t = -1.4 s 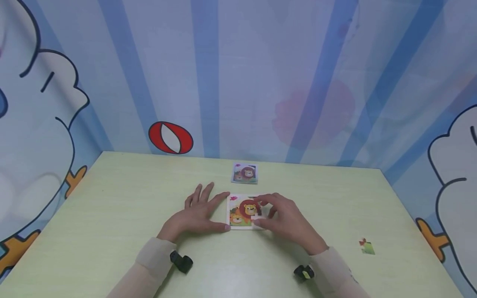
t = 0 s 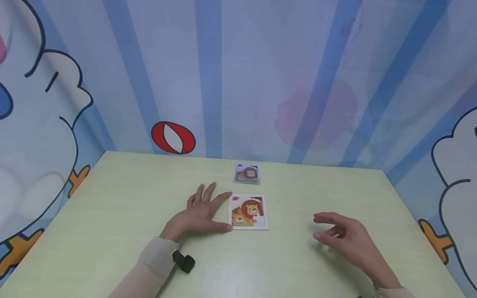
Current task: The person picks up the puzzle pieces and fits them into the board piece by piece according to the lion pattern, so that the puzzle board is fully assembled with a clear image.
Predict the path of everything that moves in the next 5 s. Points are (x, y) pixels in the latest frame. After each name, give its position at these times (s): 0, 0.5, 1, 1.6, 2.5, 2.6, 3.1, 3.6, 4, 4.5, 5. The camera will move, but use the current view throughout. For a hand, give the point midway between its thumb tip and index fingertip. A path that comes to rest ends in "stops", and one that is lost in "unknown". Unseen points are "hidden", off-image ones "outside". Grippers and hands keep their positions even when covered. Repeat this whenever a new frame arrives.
green and red puzzle piece: (369, 247) (369, 247) (369, 247) (369, 246) (370, 244) (368, 245) (361, 241) (346, 232) (332, 225) (320, 221) (310, 216)
right hand: (307, 219) (329, 222) (352, 230) (356, 237) (356, 234) (355, 233) (350, 229) (334, 219) (323, 212) (312, 209) (303, 206)

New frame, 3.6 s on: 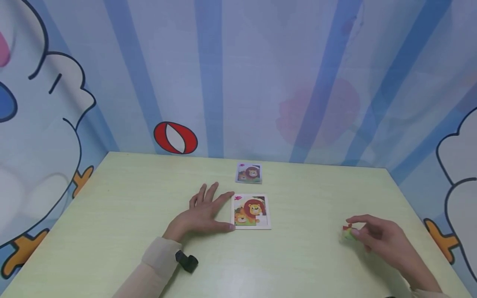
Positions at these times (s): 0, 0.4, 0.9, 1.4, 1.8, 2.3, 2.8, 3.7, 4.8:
green and red puzzle piece: (350, 232) (336, 225) (323, 220) (313, 216) (304, 215) (293, 217) (286, 217) (274, 214) (268, 216)
right hand: (337, 218) (326, 212) (315, 209) (306, 206) (298, 205) (287, 207) (281, 208) (269, 205) (264, 207)

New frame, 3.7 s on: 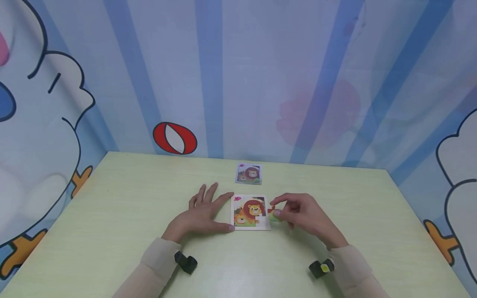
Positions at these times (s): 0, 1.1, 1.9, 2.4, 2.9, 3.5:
green and red puzzle piece: (274, 214) (268, 217) (264, 218) stops
right hand: (269, 205) (263, 207) (260, 210) stops

